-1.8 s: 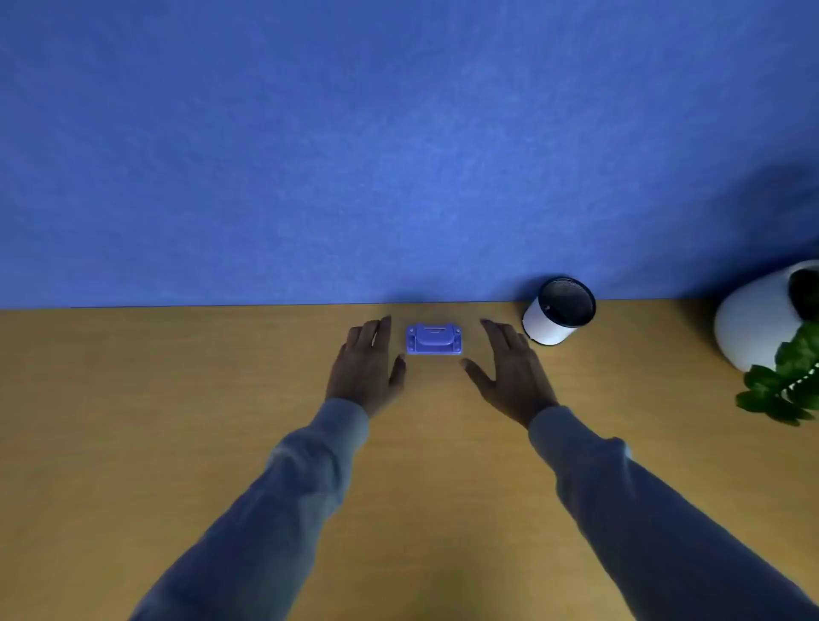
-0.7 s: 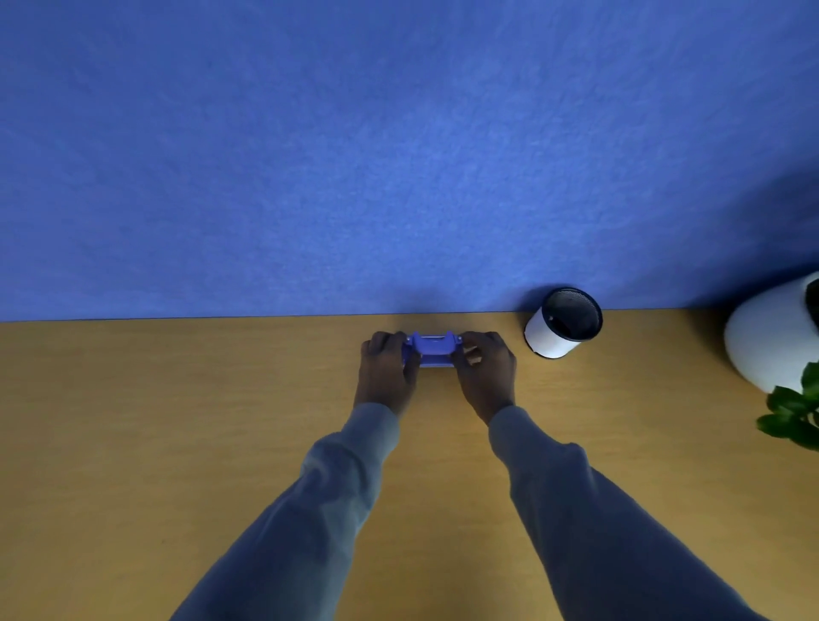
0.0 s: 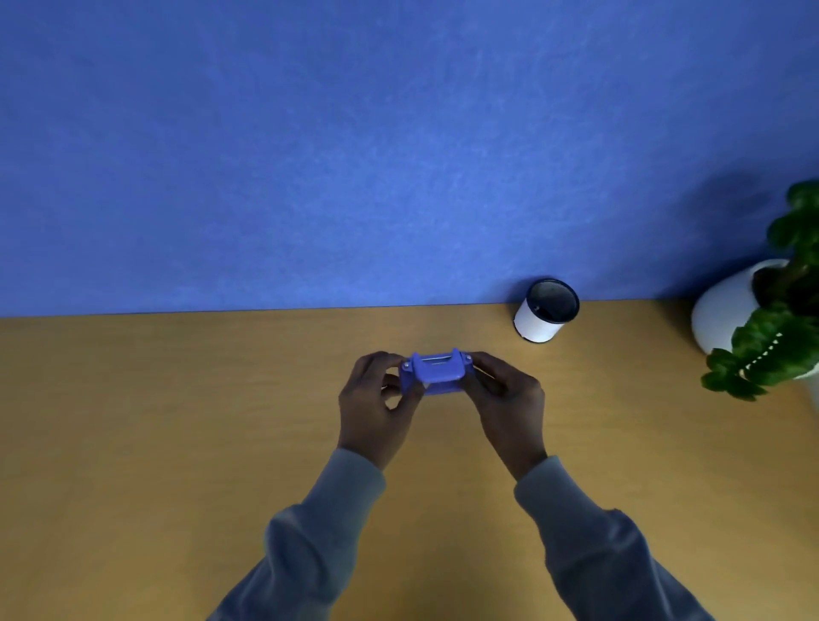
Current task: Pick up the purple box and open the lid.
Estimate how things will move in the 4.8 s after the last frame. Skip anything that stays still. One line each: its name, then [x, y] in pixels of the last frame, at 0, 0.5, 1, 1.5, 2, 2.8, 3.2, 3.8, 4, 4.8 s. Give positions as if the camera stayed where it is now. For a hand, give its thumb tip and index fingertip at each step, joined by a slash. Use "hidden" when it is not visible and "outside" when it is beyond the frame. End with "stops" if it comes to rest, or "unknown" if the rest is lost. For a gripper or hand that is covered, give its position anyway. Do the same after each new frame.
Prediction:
purple hole punch (box lid): [435, 373] [452, 402] [460, 466] [464, 470] [473, 474] [471, 475] [469, 473] [446, 441] [447, 439] [459, 446]
left hand: [416, 381]/[407, 362] [419, 394]/[436, 394] [457, 455]/[464, 448] [460, 467]/[467, 453] [469, 471]/[476, 461] [463, 465]/[474, 461] [457, 463]/[469, 459] [437, 437]/[447, 437] [437, 429]/[445, 435] [446, 430]/[456, 445]
right hand: [463, 372]/[460, 354] [480, 376]/[469, 360] [466, 426]/[450, 398] [472, 410]/[458, 427] [473, 429]/[458, 432] [438, 416]/[436, 419] [435, 432]/[431, 429] [484, 435]/[454, 445] [484, 480]/[457, 459] [465, 518]/[451, 485]

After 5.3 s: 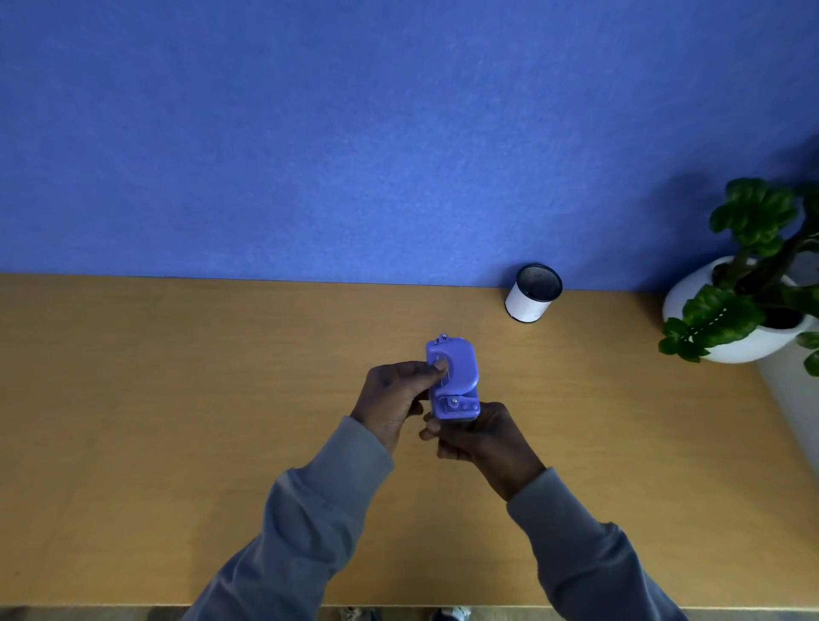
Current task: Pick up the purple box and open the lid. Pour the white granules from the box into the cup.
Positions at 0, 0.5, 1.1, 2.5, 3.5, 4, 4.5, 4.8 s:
purple hole punch (box lid): [454, 378] [450, 376] [465, 386] [466, 363] [420, 319] [374, 347] [372, 371] [372, 373]
left hand: [449, 360]/[451, 387] [442, 364]/[447, 380] [453, 371]/[458, 377] [488, 358]/[460, 384] [442, 310]/[414, 334] [387, 342]/[372, 359] [383, 364]/[372, 379] [386, 368]/[371, 382]
right hand: [430, 425]/[427, 421] [469, 377]/[444, 366] [473, 356]/[441, 344] [465, 351]/[441, 340] [472, 330]/[448, 320] [480, 323]/[454, 311] [481, 330]/[455, 318] [476, 332]/[451, 321]

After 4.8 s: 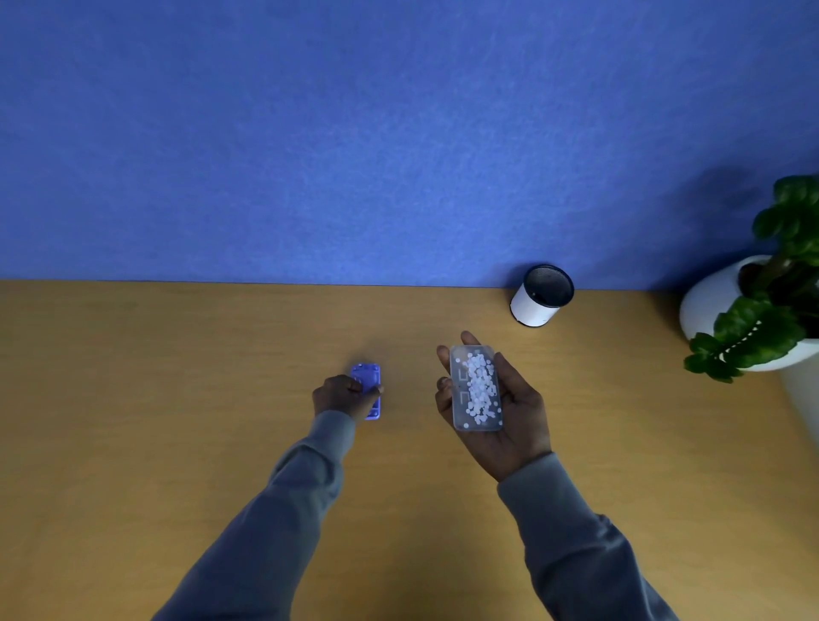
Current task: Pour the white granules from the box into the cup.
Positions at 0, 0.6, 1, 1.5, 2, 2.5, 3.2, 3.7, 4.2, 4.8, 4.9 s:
clear plastic tray: [476, 388] [480, 385] [496, 371] [505, 378] [480, 392] [487, 383] [523, 350] [539, 345] [547, 341] [573, 286] [570, 284]
left hand: [382, 383]/[366, 397] [391, 374]/[365, 381] [456, 392]/[466, 409] [467, 397]/[478, 403] [436, 370]/[438, 378] [443, 371]/[450, 368] [448, 330]/[455, 327] [461, 326]/[446, 297] [460, 333]/[448, 307] [455, 336]/[443, 314] [454, 336]/[443, 314]
right hand: [484, 355]/[455, 340] [494, 347]/[463, 332] [515, 338]/[489, 322] [536, 350]/[512, 333] [523, 385]/[508, 371] [528, 375]/[504, 363] [553, 343]/[534, 339] [567, 338]/[549, 335] [573, 336]/[559, 332] [600, 279]/[591, 280] [594, 276]/[587, 277]

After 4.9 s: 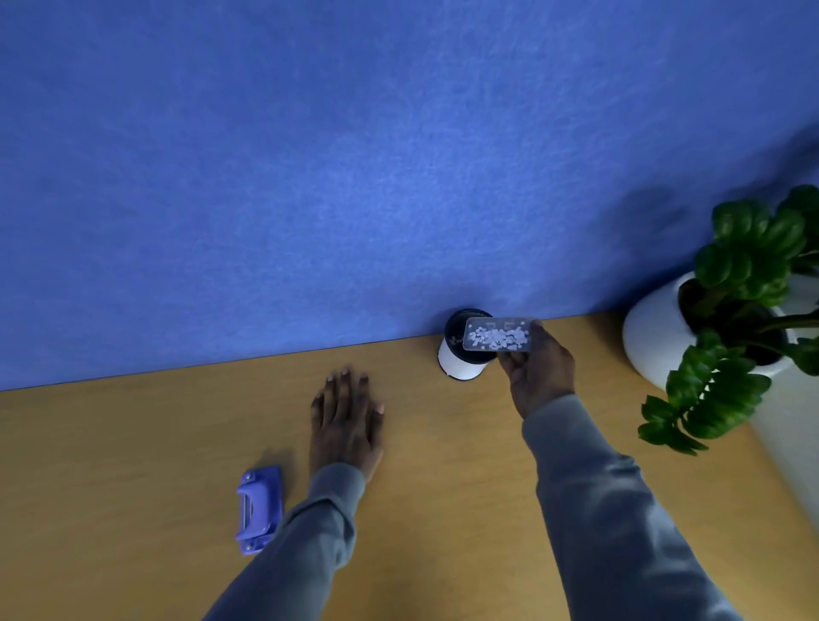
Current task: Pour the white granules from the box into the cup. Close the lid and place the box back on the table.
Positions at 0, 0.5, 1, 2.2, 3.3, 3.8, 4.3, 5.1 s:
clear plastic tray: [498, 334] [472, 320] [466, 322] [468, 327] [493, 329] [393, 421] [367, 449] [382, 490]
left hand: [373, 408]/[360, 379] [373, 407]/[359, 379] [375, 408]/[360, 380] [375, 408]/[359, 380] [370, 391]/[357, 369] [371, 397]/[385, 415] [351, 447]/[358, 447] [384, 517]/[387, 531]
right hand: [524, 323]/[516, 325] [476, 342]/[472, 330] [486, 330]/[479, 328] [473, 322]/[474, 326] [515, 333]/[514, 333] [416, 417]/[415, 416] [423, 426]/[378, 426] [412, 401]/[360, 410]

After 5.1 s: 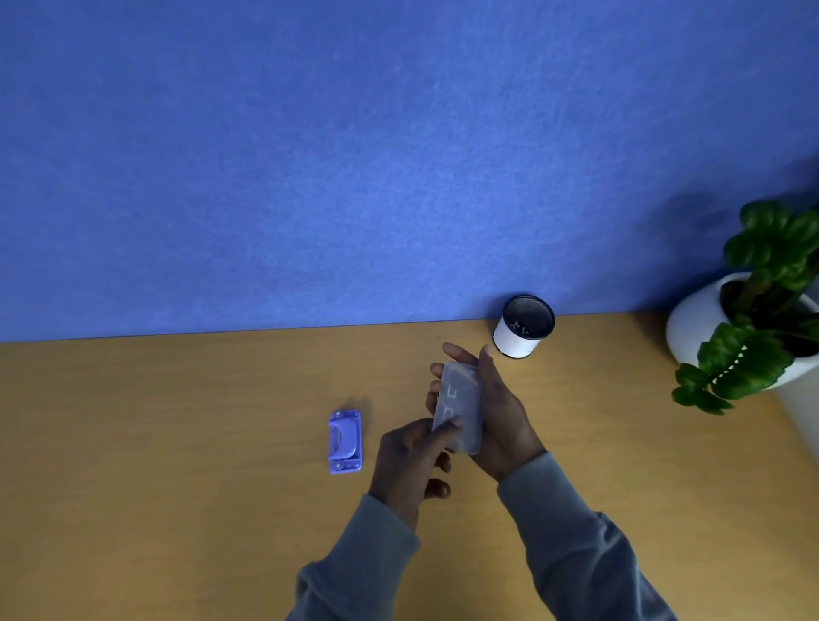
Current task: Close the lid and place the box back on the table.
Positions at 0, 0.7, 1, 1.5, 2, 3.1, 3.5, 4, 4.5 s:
purple hole punch (box lid): [346, 442] [346, 442] [346, 431] [348, 434] [353, 432] [462, 480] [461, 472] [464, 469] [471, 446]
clear plastic tray: [458, 407] [463, 416] [460, 427] [466, 433] [473, 443] [463, 423] hidden hidden hidden
left hand: [463, 420]/[461, 436] [368, 422]/[361, 431] [366, 429]/[344, 434] [358, 433]/[343, 435] [366, 425]/[349, 427] [485, 475]/[473, 470] [488, 475]/[475, 453] [492, 471]/[469, 476] [445, 437]/[445, 438]
right hand: [483, 347]/[442, 351] [480, 369]/[432, 371] [475, 381]/[432, 379] [484, 385]/[440, 384] [490, 395]/[445, 394] [474, 415]/[425, 420] [474, 415]/[426, 416] [478, 418]/[429, 420] [496, 406]/[454, 400]

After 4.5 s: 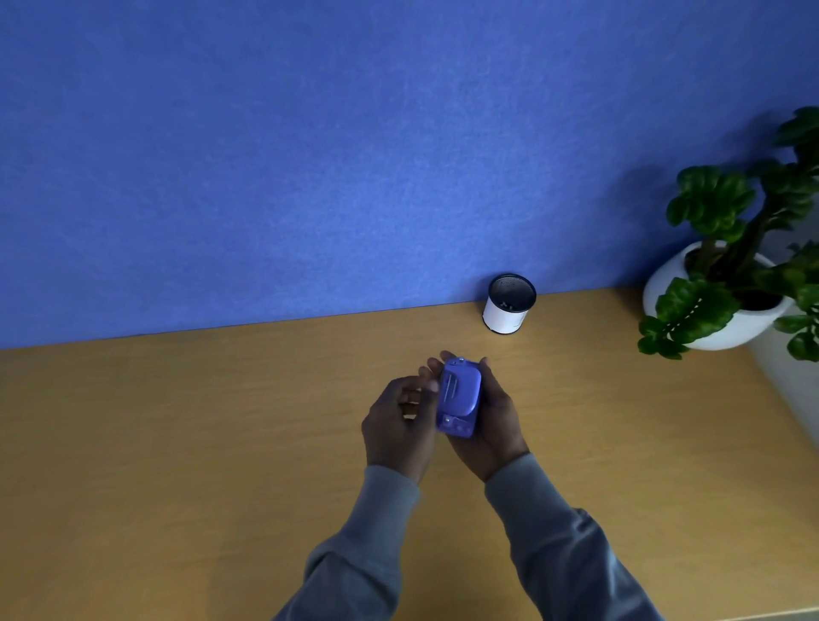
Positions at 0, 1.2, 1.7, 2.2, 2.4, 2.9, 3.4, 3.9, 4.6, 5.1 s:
left hand: [433, 385]/[433, 386] [449, 418]/[445, 386] [447, 423]/[441, 396] [485, 402]/[454, 391] [496, 405]/[457, 387] [481, 401]/[452, 390] [484, 396]/[455, 386] [482, 397]/[451, 387] [482, 392]/[452, 384] [465, 383]/[449, 377]
right hand: [478, 362]/[442, 360] [500, 358]/[462, 347] [498, 356]/[456, 349] [497, 364]/[452, 355] [492, 367]/[448, 360] [487, 370]/[445, 362] [483, 370]/[446, 362] [483, 371]/[442, 362] [481, 367]/[442, 361] [486, 363]/[448, 358]

